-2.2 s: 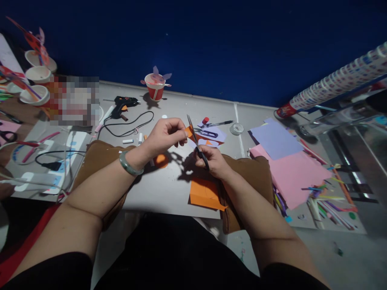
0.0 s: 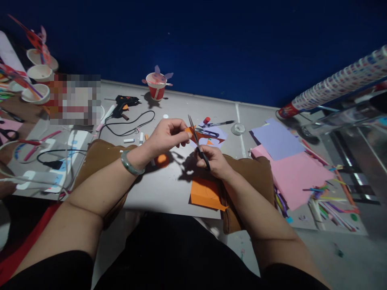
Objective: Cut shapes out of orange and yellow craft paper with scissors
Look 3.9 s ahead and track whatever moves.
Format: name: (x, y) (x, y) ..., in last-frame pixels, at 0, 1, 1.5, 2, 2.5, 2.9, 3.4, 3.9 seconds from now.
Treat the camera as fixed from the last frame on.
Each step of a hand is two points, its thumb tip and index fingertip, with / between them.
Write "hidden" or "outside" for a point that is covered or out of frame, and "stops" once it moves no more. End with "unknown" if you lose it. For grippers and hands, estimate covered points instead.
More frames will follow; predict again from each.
small orange paper cutout: hidden hidden hidden hidden hidden (185, 127) (176, 135) hidden
left hand: (194, 136)/(186, 138) (191, 134)/(185, 136) (191, 132)/(184, 134) (191, 132)/(183, 134) (190, 130)/(182, 133) (188, 129)/(182, 131) (174, 137)/(171, 140) (187, 146)/(184, 135)

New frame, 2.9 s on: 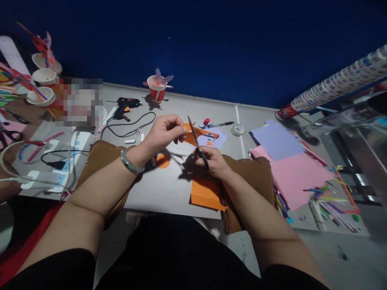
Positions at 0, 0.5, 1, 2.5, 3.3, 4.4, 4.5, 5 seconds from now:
black-handled scissors: (198, 145) (199, 144) (194, 146) (225, 133) (195, 148) (198, 147) stops
orange paper piece: (192, 135) (192, 134) (188, 137) (197, 139) (182, 123) (187, 129) stops
small orange paper cutout: (185, 127) (177, 136) hidden hidden hidden hidden hidden hidden
left hand: (188, 129)/(182, 132) (174, 138)/(171, 140) (187, 147)/(185, 135) (206, 153)/(202, 146) (189, 123)/(185, 128) (193, 131)/(191, 137) stops
right hand: (191, 161)/(199, 160) (191, 156)/(200, 158) (187, 160)/(198, 160) (206, 139)/(208, 143) (187, 163)/(192, 159) (191, 161)/(194, 160) stops

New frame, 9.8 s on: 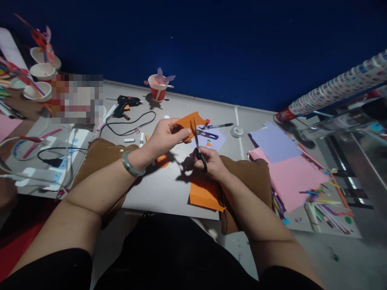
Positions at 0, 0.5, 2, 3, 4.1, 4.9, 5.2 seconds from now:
orange paper piece: (190, 123) (192, 123) (196, 124) (199, 123) (199, 124) stops

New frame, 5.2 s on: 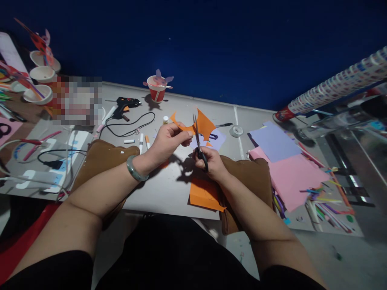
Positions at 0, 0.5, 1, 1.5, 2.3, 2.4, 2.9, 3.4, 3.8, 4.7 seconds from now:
orange paper piece: (200, 126) (200, 128) (199, 128) (199, 129) (198, 131) (198, 131) (197, 132) (195, 131) (193, 130) (190, 128)

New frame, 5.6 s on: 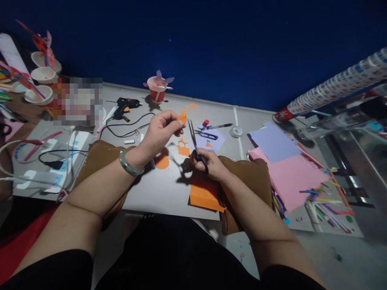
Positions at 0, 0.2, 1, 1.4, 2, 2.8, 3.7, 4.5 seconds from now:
orange paper piece: (184, 116) (191, 128) (192, 135) stops
left hand: (185, 123)/(181, 127) (190, 133)/(185, 135) (189, 138)/(186, 139) (189, 138)/(186, 139) (189, 137)/(186, 138) (191, 137)/(187, 140) (190, 135)/(186, 138) (189, 134)/(185, 136)

